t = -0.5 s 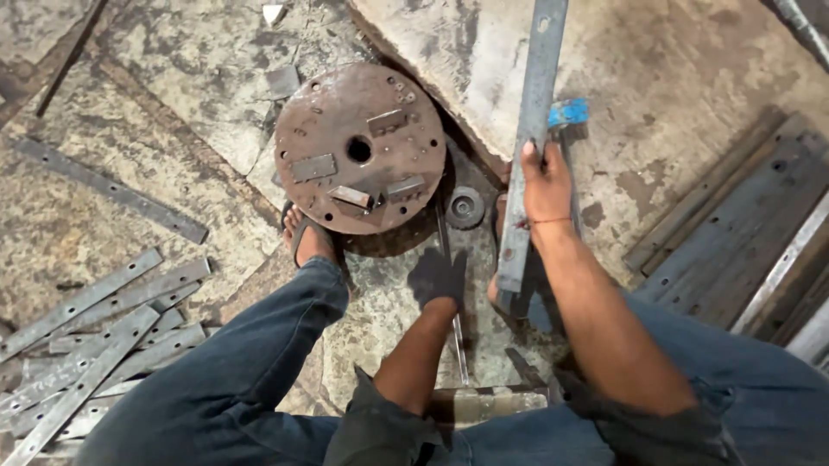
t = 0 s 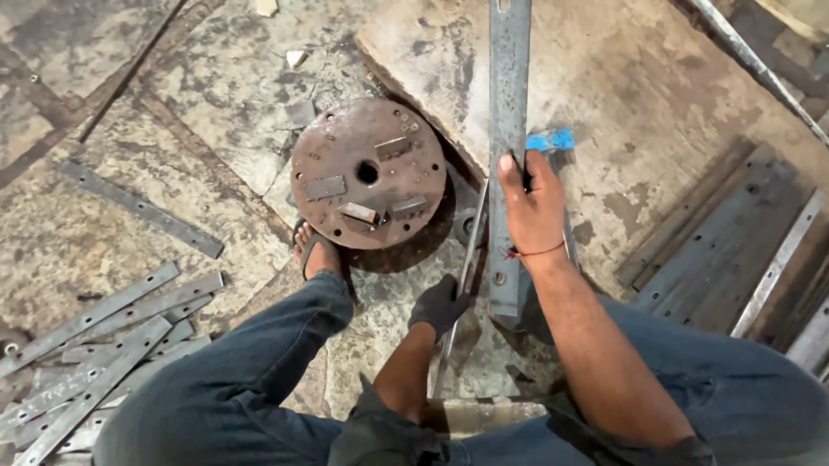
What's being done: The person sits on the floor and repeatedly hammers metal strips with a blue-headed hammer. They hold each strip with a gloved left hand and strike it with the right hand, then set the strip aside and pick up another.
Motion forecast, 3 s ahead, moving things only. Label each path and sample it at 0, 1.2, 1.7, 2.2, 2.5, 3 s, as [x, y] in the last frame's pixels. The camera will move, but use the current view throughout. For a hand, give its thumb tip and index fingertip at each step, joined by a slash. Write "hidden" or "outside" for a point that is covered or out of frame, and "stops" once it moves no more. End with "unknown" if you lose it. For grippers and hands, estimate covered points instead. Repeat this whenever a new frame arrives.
flat gray metal strip with holes: [508, 116] [496, 141] [495, 142] stops
long thin steel straightedge bar: [469, 259] [468, 184] stops
left hand: [467, 298]/[453, 292] [469, 153]/[458, 112] [461, 147]/[462, 115] [459, 146]/[457, 118] stops
right hand: [504, 162]/[510, 177] [496, 170]/[493, 182] [497, 168]/[490, 182] [494, 167]/[484, 173] [490, 167]/[479, 158] [487, 170]/[476, 166]

